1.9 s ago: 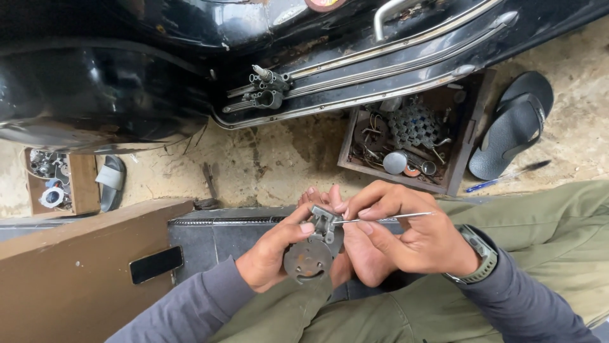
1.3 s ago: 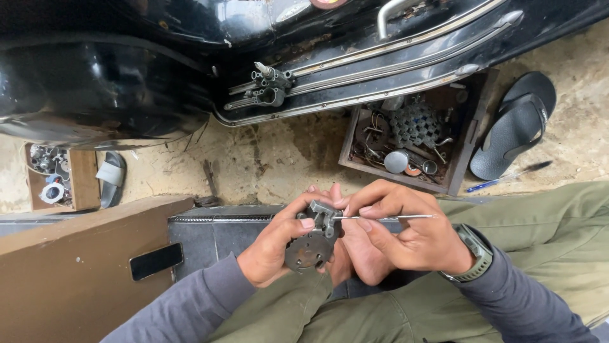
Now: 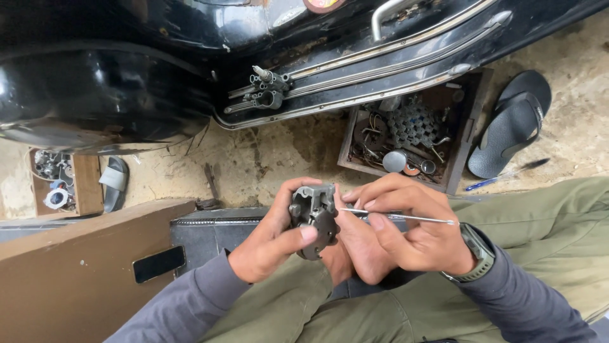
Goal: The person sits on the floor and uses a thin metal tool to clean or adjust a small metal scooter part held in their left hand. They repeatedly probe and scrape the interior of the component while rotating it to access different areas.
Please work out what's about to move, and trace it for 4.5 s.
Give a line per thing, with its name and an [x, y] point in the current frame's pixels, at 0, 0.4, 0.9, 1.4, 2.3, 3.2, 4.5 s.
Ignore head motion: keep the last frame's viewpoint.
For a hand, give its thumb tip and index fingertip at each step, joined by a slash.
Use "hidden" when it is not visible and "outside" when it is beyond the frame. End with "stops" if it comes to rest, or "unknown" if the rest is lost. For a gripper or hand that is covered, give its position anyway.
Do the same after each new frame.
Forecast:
gray metal scooter part with round plate: [316, 220] [317, 218] [314, 222] [305, 227] [298, 211] [315, 221] [315, 210]
thin metal rod tool: [396, 215] [381, 214] [383, 219] [377, 206] [347, 217] [348, 196] [357, 201]
left hand: [313, 229]/[321, 186] [329, 248]/[324, 183] [313, 250]/[325, 191] [289, 227]/[324, 189] [297, 210]/[304, 176] [323, 250]/[313, 197] [297, 206]/[305, 181]
right hand: [375, 215]/[371, 211] [361, 216]/[356, 210] [362, 221]/[358, 217] [358, 216]/[350, 194] [312, 260]/[325, 198] [334, 250]/[326, 198] [323, 242]/[332, 194]

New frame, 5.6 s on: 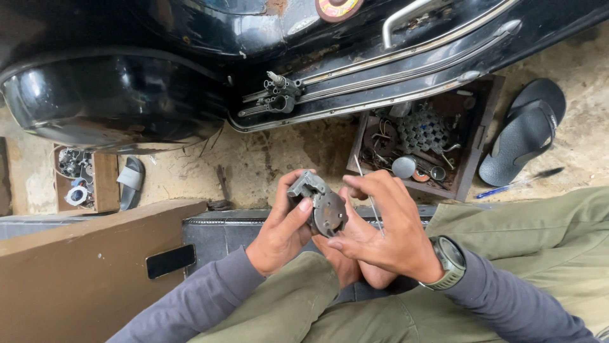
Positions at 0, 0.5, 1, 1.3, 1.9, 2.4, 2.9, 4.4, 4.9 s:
gray metal scooter part with round plate: [320, 205] [319, 208] [324, 219] [324, 223] [331, 224] [332, 228] [333, 229] [325, 220] [327, 227]
thin metal rod tool: [368, 194] [397, 203] [389, 210] [374, 214] [373, 221] [377, 216] [377, 215] [354, 232] [424, 219]
left hand: [308, 202]/[312, 176] [309, 205]/[324, 190] [315, 206]/[338, 199] [319, 206]/[339, 225] [324, 215]/[344, 214] [328, 223]/[347, 194] [329, 230]/[345, 191] [315, 211]/[333, 195] [319, 210]/[339, 210]
right hand: [328, 242]/[345, 180] [384, 204]/[369, 185] [378, 213]/[360, 201] [363, 213]/[355, 208] [358, 220]/[355, 213] [361, 215]/[358, 209] [363, 216]/[357, 207] [318, 255]/[342, 208] [412, 212]/[371, 196]

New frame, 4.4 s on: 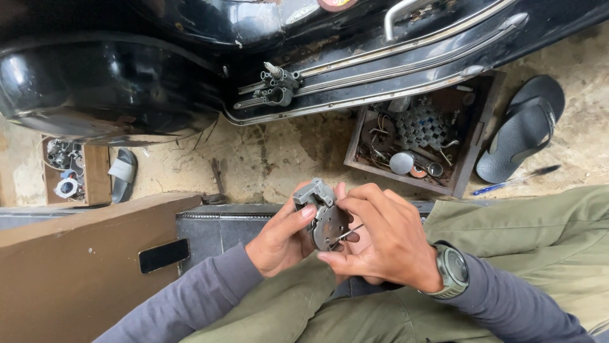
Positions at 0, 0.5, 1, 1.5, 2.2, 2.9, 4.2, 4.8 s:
gray metal scooter part with round plate: [324, 217] [326, 225] [327, 226] [328, 230] [324, 235] [322, 239] [319, 235] [315, 234]
thin metal rod tool: [354, 231] [427, 219] [396, 216] [382, 214] [379, 222] [379, 228] [372, 223] [363, 220]
left hand: [314, 209]/[332, 192] [318, 207]/[338, 207] [319, 210]/[340, 192] [324, 214]/[344, 190] [324, 216]/[345, 191] [315, 202]/[351, 205] [312, 196]/[348, 189] [307, 192]/[348, 205]
right hand: [316, 254]/[341, 205] [415, 211]/[372, 194] [392, 217]/[365, 206] [368, 215]/[355, 210] [368, 226]/[354, 219] [370, 230]/[356, 220] [362, 223]/[354, 216] [359, 220]/[347, 217]

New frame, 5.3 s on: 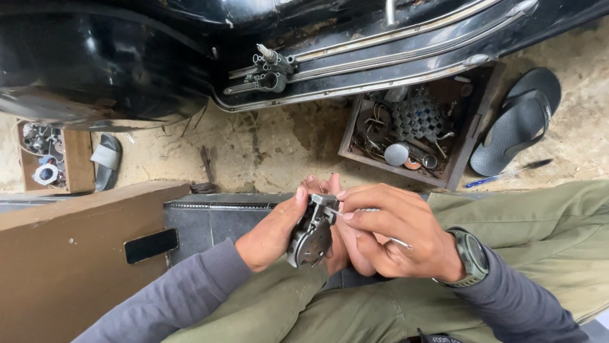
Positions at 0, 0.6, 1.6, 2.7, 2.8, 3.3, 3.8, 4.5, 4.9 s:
gray metal scooter part with round plate: [312, 232] [311, 239] [311, 245] [309, 241] [309, 242] [310, 241] [314, 243] [314, 235] [312, 233]
thin metal rod tool: [369, 228] [369, 243] [369, 224] [364, 222] [363, 224] [362, 222] [366, 216] [365, 206] [366, 212]
left hand: [304, 188]/[345, 197] [303, 205]/[339, 215] [311, 203]/[326, 247] [305, 194]/[345, 181] [307, 194]/[341, 180] [306, 195]/[343, 180] [304, 201]/[340, 204] [316, 214]/[334, 205] [316, 213]/[329, 210]
right hand: [362, 231]/[350, 221] [354, 241]/[348, 234] [359, 231]/[348, 225] [357, 227]/[348, 220] [357, 228]/[348, 223] [355, 226]/[346, 223] [357, 222]/[348, 220] [356, 214]/[344, 209] [356, 216]/[347, 213]

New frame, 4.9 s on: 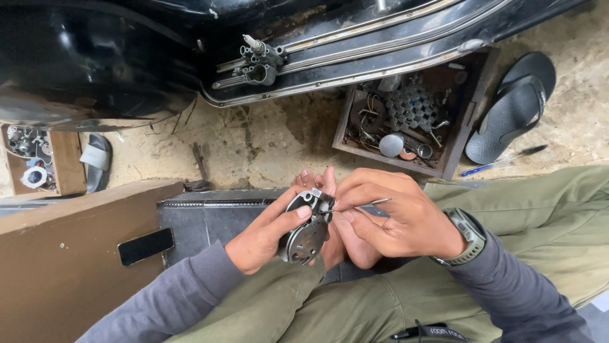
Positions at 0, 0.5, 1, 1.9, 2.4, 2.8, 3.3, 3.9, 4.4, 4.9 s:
left hand: [309, 209]/[322, 204] [307, 206]/[325, 200] [307, 204]/[329, 178] [306, 202]/[331, 199] [305, 206]/[327, 206] [305, 201]/[328, 196] [303, 199]/[333, 191] [296, 196]/[331, 182] [300, 201]/[336, 190] [301, 203]/[328, 196]
right hand: [349, 210]/[340, 208] [348, 213]/[341, 209] [350, 206]/[339, 202] [350, 203]/[345, 195] [347, 201]/[338, 200] [344, 203]/[334, 203] [340, 202]/[329, 203] [340, 207]/[329, 209] stops

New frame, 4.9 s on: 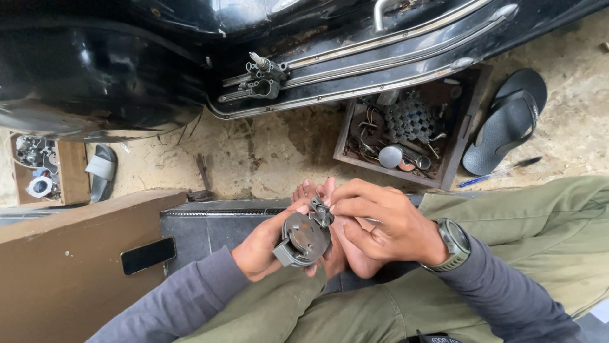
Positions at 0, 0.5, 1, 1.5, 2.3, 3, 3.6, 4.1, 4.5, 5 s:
gray metal scooter part with round plate: [305, 235] [310, 236] [308, 234] [310, 231] [326, 233] [315, 281] outside outside [325, 320] [337, 243]
thin metal rod tool: [356, 216] [356, 214] [351, 211] [355, 212] [383, 220] [386, 293] outside outside outside [398, 256]
left hand: [304, 211]/[330, 205] [314, 205]/[337, 194] [310, 209]/[328, 187] [311, 201]/[325, 199] [327, 203]/[345, 191] [320, 257]/[334, 232] outside/[322, 284] outside [316, 307]/[347, 278] [319, 221]/[350, 201]
right hand: [344, 216]/[335, 218] [343, 214]/[335, 210] [340, 212]/[333, 206] [341, 210]/[334, 204] [367, 216]/[355, 213] [363, 284]/[347, 279] outside outside outside [373, 251]/[347, 230]

